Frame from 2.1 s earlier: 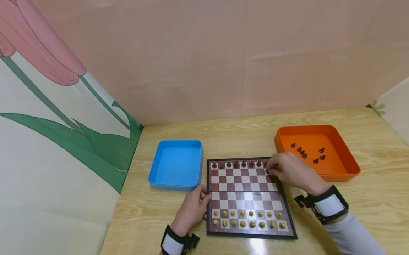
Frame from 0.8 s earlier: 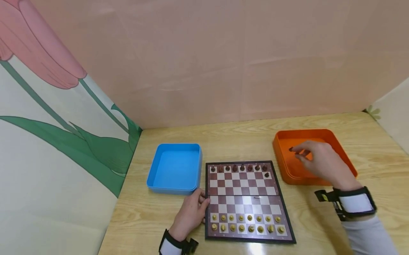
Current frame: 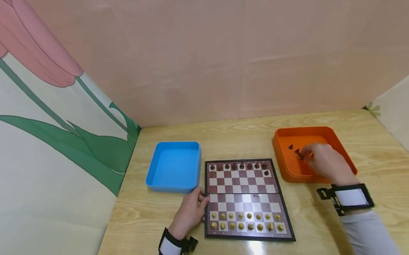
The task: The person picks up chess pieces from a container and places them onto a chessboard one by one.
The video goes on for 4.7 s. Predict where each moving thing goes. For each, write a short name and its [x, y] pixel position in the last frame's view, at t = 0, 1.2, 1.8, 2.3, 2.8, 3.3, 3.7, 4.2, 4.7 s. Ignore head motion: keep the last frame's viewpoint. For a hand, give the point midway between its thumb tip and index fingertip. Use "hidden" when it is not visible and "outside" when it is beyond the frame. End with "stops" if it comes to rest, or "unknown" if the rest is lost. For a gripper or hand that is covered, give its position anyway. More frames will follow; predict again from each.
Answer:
dark chess pawn: [302, 158] [302, 159] [285, 156] [269, 164] [260, 169] [258, 173] stops
right hand: [314, 159] [312, 159] [297, 158] [282, 164] [272, 169] [270, 172] stops

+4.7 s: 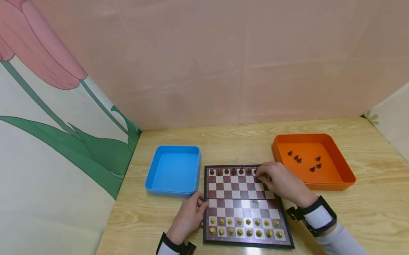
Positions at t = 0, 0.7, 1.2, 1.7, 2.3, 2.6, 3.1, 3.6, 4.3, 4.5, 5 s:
dark chess pawn: [299, 161] [299, 161] [299, 161] [299, 161] [300, 161] [299, 162] [298, 161] [291, 158] [265, 165] [258, 168] [252, 173]
right hand: [268, 178] [275, 171] [294, 160] [307, 160] [312, 163] [311, 162] [309, 162] [302, 159] [278, 166] [270, 169] [262, 173]

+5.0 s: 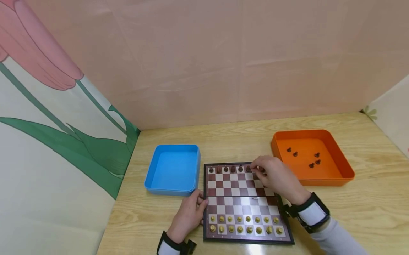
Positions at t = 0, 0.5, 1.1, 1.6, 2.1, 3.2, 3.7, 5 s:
right hand: [262, 171] [259, 176] [259, 177] [260, 177] [269, 169] [301, 161] [313, 163] [323, 162]

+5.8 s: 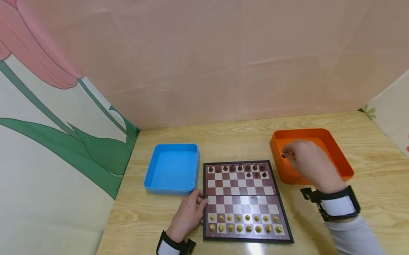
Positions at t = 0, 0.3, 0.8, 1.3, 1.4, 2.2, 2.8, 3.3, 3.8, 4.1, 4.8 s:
dark chess pawn: [284, 156] [270, 155] [251, 163] [242, 169] [241, 170] [241, 174] stops
right hand: [294, 156] [281, 155] [263, 163] [254, 168] [253, 169] [250, 173] [251, 174] [254, 171] [273, 162] [286, 158] [317, 156]

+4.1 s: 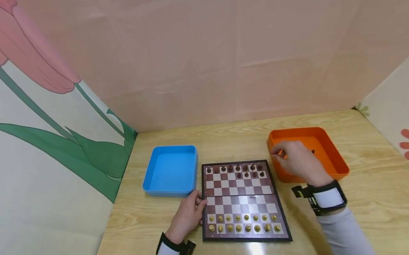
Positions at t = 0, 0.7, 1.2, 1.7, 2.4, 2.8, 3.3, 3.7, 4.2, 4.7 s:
dark chess pawn: [313, 159] [313, 159] [313, 159] [313, 159] [307, 156] [278, 151] [254, 156] [241, 164] [233, 169] [232, 173]
right hand: [283, 157] [313, 155] [322, 154] [325, 157] [318, 154] [290, 153] [266, 157] [253, 163] [244, 168] [242, 171]

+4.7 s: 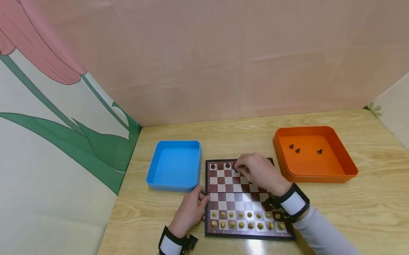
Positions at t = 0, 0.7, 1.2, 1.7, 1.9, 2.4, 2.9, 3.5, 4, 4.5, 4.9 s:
right hand: [247, 169] [246, 172] [246, 171] [257, 163] [263, 159] [284, 148] [296, 148] [309, 152] [308, 153] [307, 151] [304, 148]

